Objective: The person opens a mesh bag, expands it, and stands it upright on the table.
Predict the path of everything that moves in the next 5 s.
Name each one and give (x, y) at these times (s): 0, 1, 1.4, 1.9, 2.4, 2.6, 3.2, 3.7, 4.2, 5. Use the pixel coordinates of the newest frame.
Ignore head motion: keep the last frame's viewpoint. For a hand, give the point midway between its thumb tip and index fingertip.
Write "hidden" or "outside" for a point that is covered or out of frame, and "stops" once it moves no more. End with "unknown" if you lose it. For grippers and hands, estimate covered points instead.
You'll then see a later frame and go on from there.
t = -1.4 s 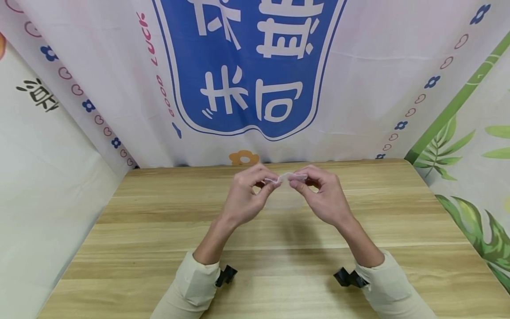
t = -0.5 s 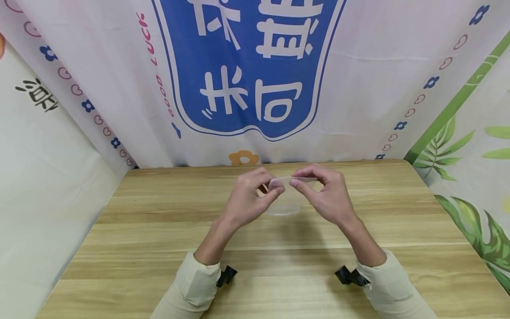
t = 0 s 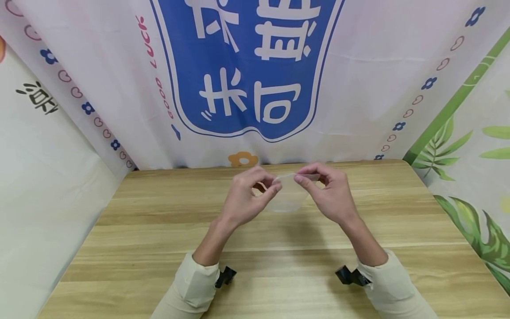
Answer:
white mesh drawstring bag: (288, 193) (283, 199) (284, 201) (277, 188) (280, 195) (281, 196) stops
left hand: (273, 187) (274, 186) (276, 187) (265, 176) (274, 181) (276, 183) (279, 186) (279, 183) (278, 183) (268, 180)
right hand: (289, 177) (284, 179) (283, 180) (292, 171) (277, 182) (277, 181) (281, 179) (280, 182) (278, 183) (282, 181)

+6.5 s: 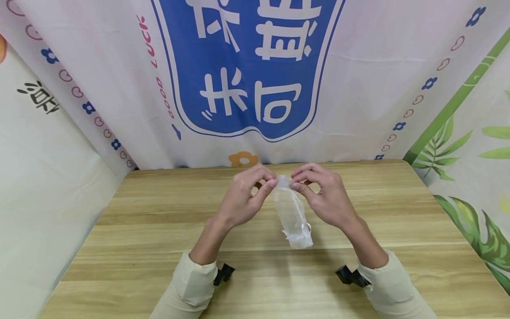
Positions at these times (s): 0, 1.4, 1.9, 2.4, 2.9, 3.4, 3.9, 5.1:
white mesh drawstring bag: (292, 212) (286, 206) (280, 201) (283, 203) (280, 194) (280, 190) (281, 195) (287, 182)
left hand: (268, 184) (272, 184) (269, 183) (273, 184) (270, 186) (269, 188) (273, 197) (275, 182)
right hand: (284, 185) (282, 185) (283, 184) (282, 186) (282, 187) (288, 176) (281, 185) (290, 175)

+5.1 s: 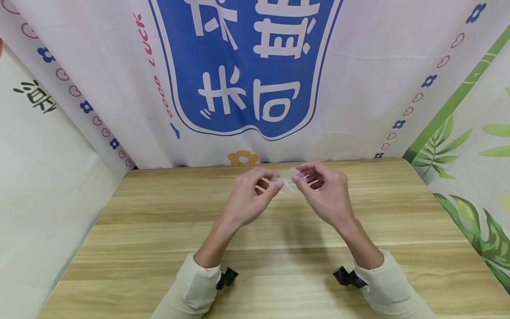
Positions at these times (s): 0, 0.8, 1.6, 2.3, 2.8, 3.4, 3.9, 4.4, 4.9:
left hand: (274, 181) (265, 182) (267, 179) (265, 178) (265, 178) (260, 178) (263, 181) (267, 180) (272, 183)

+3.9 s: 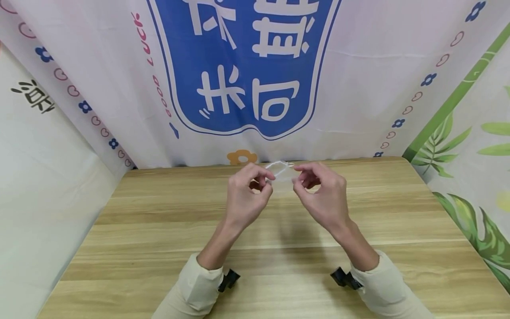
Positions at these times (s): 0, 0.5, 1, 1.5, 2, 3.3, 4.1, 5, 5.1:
left hand: (262, 181) (266, 179) (272, 183) (267, 176) (264, 174) (272, 179) (270, 179) (274, 181) (273, 182)

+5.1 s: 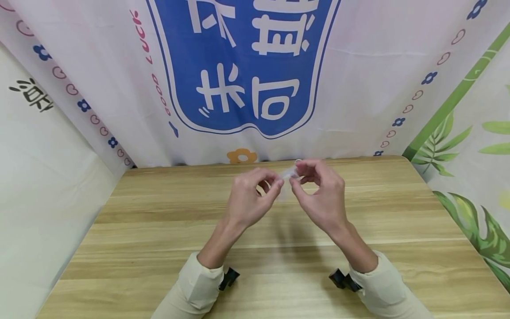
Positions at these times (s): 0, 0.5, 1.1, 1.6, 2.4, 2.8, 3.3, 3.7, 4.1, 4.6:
white mesh drawstring bag: (287, 181) (285, 187) (283, 195) (284, 193) (287, 186) (285, 181) (287, 171) (289, 164) stops
left hand: (273, 181) (270, 178) (272, 180) (272, 182) (274, 183) (268, 180) (268, 175) (269, 174) (265, 173) (271, 176)

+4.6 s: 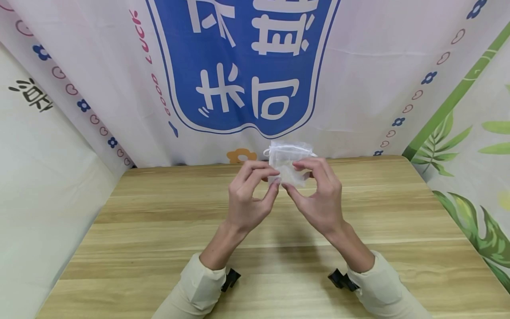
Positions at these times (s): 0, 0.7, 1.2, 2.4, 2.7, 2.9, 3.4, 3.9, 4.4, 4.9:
white mesh drawstring bag: (288, 164) (289, 166) (285, 165) (282, 185) (284, 184) (282, 183) (282, 177) (285, 168) (291, 155) (294, 154)
right hand: (284, 173) (285, 172) (285, 175) (279, 179) (283, 177) (282, 177) (280, 178) (283, 172) (308, 159) (309, 159)

